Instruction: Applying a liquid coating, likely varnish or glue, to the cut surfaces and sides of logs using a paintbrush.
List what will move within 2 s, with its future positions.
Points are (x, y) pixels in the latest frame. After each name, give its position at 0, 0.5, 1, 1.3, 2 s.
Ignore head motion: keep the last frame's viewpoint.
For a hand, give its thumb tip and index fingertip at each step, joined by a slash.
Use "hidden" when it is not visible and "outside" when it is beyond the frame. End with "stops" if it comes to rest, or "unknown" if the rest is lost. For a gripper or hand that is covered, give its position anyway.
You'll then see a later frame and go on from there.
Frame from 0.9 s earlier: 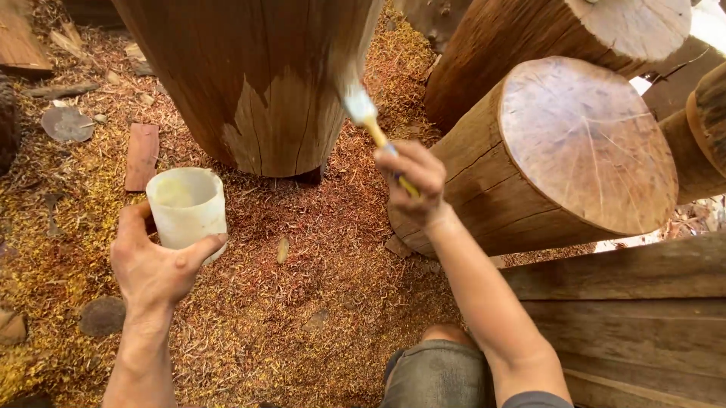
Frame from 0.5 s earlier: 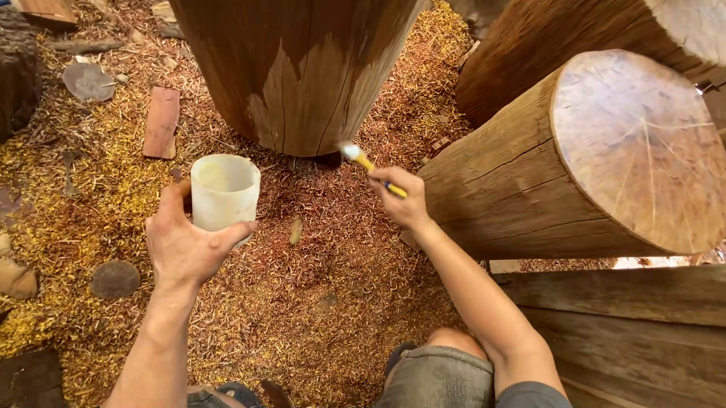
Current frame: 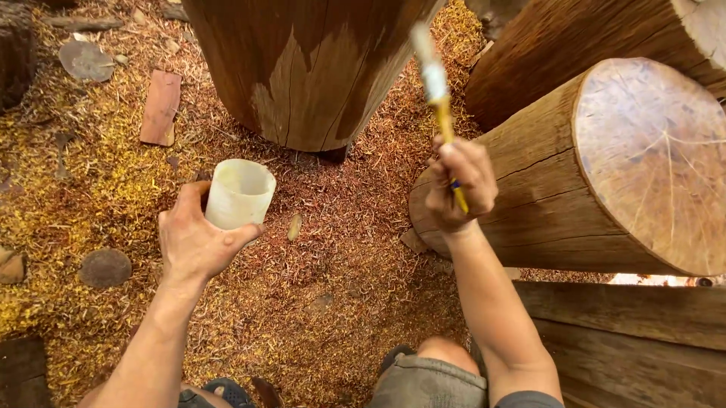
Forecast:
translucent white plastic cup: (239, 195) (253, 199) (252, 191) (253, 188) (259, 180)
yellow-handled paintbrush: (442, 116) (361, 178) (365, 140) (356, 133) (322, 184)
left hand: (255, 230)/(208, 187) (264, 233)/(222, 188) (264, 228)/(222, 180) (266, 226)/(223, 179) (269, 217)/(229, 167)
right hand: (439, 157)/(445, 146) (370, 196)/(364, 191) (371, 171)/(363, 163) (374, 157)/(359, 155) (332, 199)/(326, 192)

